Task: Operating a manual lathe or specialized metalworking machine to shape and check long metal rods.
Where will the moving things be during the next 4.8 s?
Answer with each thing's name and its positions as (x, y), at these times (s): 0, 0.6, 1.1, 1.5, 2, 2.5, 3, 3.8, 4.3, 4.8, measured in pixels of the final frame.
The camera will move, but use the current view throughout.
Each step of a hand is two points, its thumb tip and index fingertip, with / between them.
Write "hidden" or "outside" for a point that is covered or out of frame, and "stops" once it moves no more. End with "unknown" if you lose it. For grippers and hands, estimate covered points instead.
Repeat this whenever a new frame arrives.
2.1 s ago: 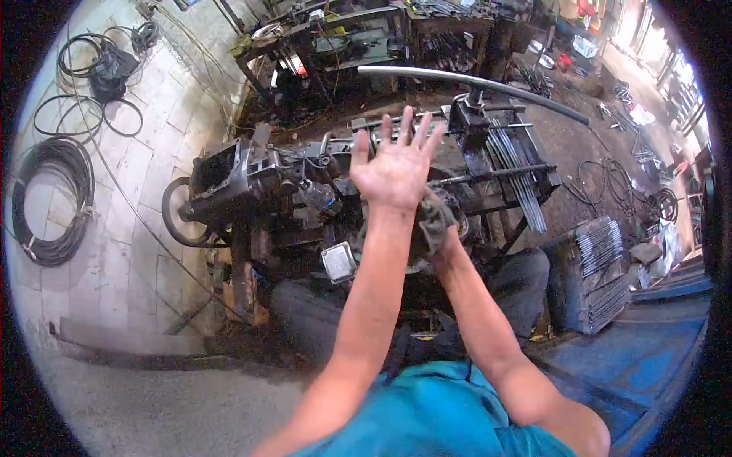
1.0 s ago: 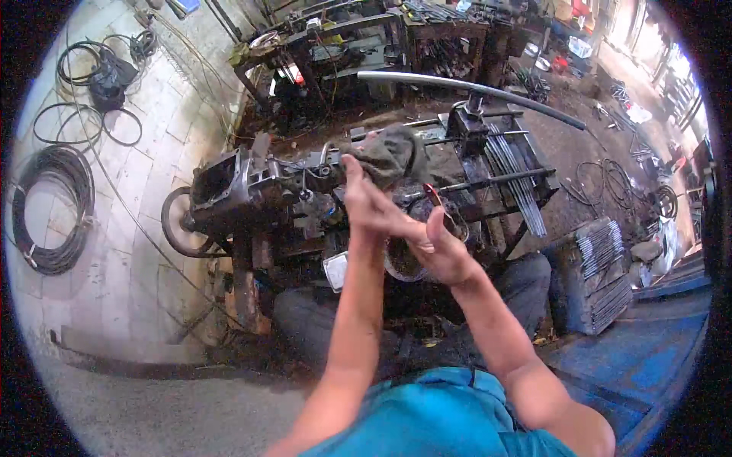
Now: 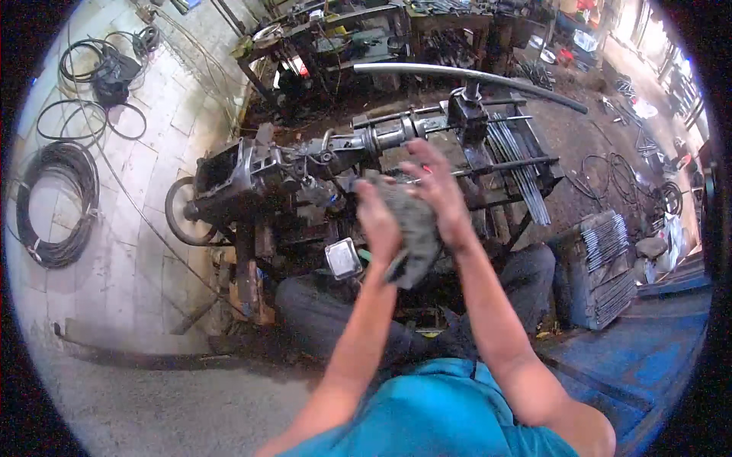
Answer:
dark grey-green rag: (409, 228) (405, 163) (440, 207) (464, 196) (343, 224) (330, 230) (327, 229) (333, 225) stops
left hand: (349, 183)/(376, 180) (383, 185)/(425, 160) (405, 161)/(404, 133) (449, 188)/(448, 178) (335, 236)/(312, 214) (326, 243)/(323, 230) (304, 233)/(304, 226) (368, 259)/(360, 239) stops
right hand: (425, 182)/(422, 150) (433, 198)/(417, 185) (461, 226)/(457, 208) (483, 217)/(486, 198) (368, 236)/(359, 201) (360, 242)/(354, 237) (356, 233)/(351, 220) (555, 109)/(554, 97) stops

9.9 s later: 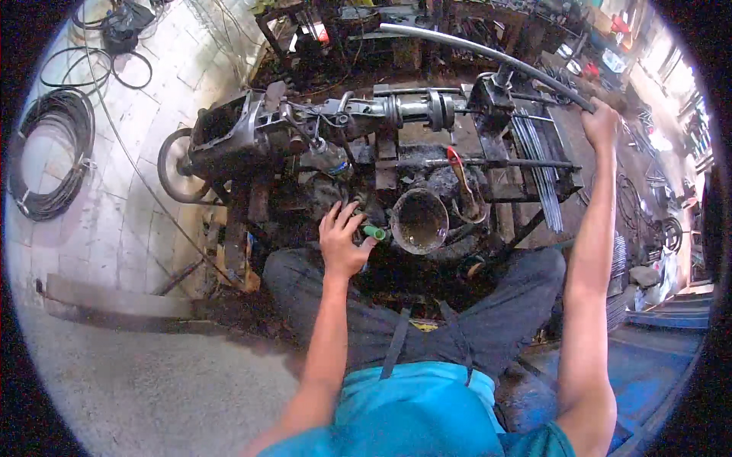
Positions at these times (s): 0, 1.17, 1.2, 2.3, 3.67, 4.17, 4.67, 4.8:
green switch lever: (374, 232) (376, 232) (375, 231) (373, 220) (381, 253) stops
left hand: (372, 237)/(363, 217) (374, 237)/(364, 216) (374, 237)/(364, 216) (378, 226)/(362, 217) (382, 249)/(368, 218) (375, 236)/(364, 218) (367, 227)/(361, 219) (371, 226)/(364, 218)
right hand: (586, 111)/(587, 100) (586, 112)/(588, 102) (585, 112)/(588, 103) (585, 109)/(587, 96) (584, 111)/(584, 98) (573, 127)/(588, 110) (473, 174)/(473, 163) (434, 171)/(432, 158)

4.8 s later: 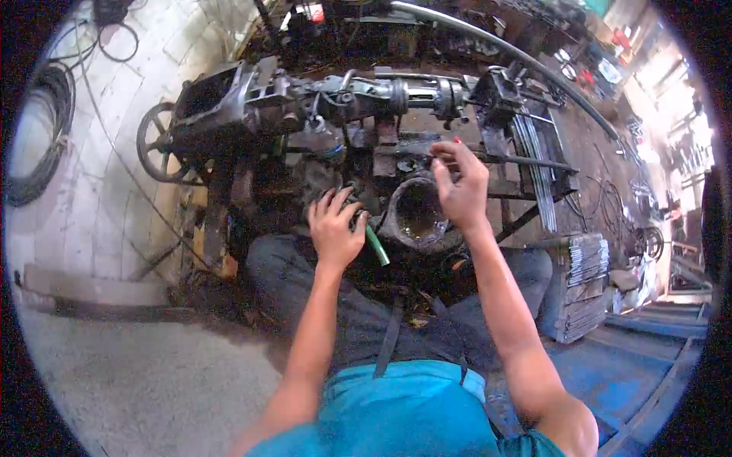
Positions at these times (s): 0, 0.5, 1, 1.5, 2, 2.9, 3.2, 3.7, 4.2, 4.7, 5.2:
long screwdriver: (300, 99) (304, 98) (244, 69) (195, 49) (199, 45) (201, 38) (206, 32) (171, 40) (195, 32) (205, 37) (216, 43)
left hand: (363, 214)/(357, 205) (367, 214)/(363, 205) (253, 177)/(238, 159) (153, 122)/(148, 129) (151, 131)/(147, 133) (149, 143)/(146, 150) (154, 149)/(148, 154) (153, 148)/(148, 160) (153, 147)/(150, 160) (155, 148)/(149, 155) (153, 154)/(150, 168)
right hand: (440, 162)/(439, 147) (305, 84)/(302, 80) unknown

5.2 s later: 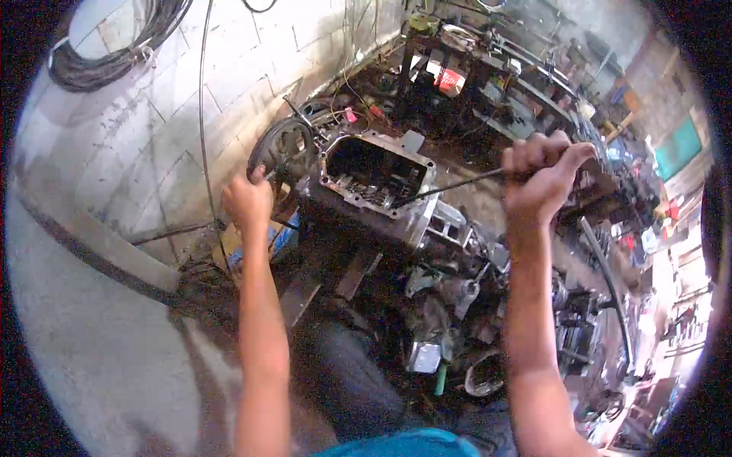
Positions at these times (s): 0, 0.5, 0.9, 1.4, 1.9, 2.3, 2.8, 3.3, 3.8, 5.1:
long screwdriver: (475, 179) (474, 179) (475, 161) (444, 157) (449, 159) (479, 183) (457, 164) (470, 178) (464, 157) (489, 162)
left hand: (257, 166)/(243, 176) (256, 189)/(245, 186) (255, 170)/(247, 165) (260, 150)/(251, 149) (258, 163)/(248, 159) (259, 153)/(248, 152) (268, 140)/(259, 142) (260, 152)/(254, 153) (254, 153)/(249, 151) (276, 125)/(267, 126)
right hand: (593, 127)/(546, 144) (586, 143)/(547, 159) (572, 94)/(526, 120) (549, 88)/(503, 108) (568, 108)/(520, 135) (596, 157)/(548, 171) (576, 117)/(532, 138) (577, 134)/(534, 153) (545, 103)/(501, 116) (570, 86)/(575, 117)

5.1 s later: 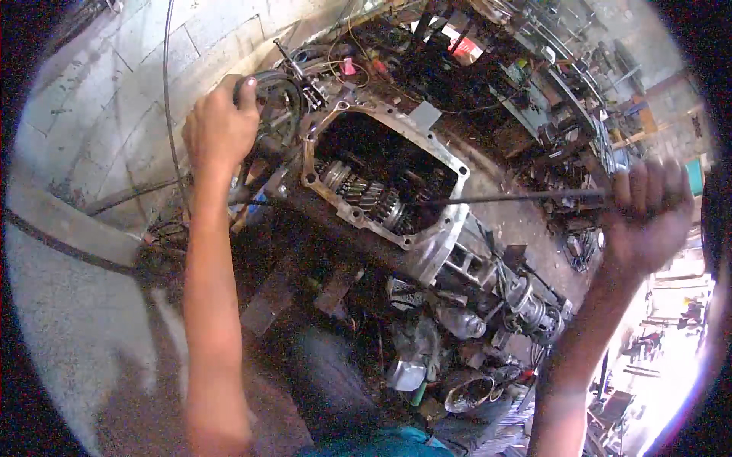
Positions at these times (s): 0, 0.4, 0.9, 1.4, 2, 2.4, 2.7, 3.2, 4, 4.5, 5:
spoked pulley wheel: (265, 120) (267, 120) (269, 118) (260, 115) (262, 123) (263, 132) (258, 131) (255, 133) (256, 149) stops
long screwdriver: (549, 197) (552, 190) (553, 205) (547, 188) (563, 219) (639, 308) (545, 220) (607, 342) (592, 424) (567, 409) (525, 344)
left hand: (251, 82)/(240, 82) (251, 83)/(242, 83) (252, 82)/(242, 83) (236, 95)/(229, 93) (240, 96)/(231, 94) (238, 95)/(230, 95) (253, 85)/(242, 89) (225, 112)/(215, 114) (219, 210)/(207, 187) (416, 380)/(430, 364) (407, 371)/(434, 353)
right hand: (675, 155)/(668, 195) (670, 149)/(666, 186) (684, 169)/(665, 211) (677, 170)/(659, 216) (671, 195)/(646, 224) unknown

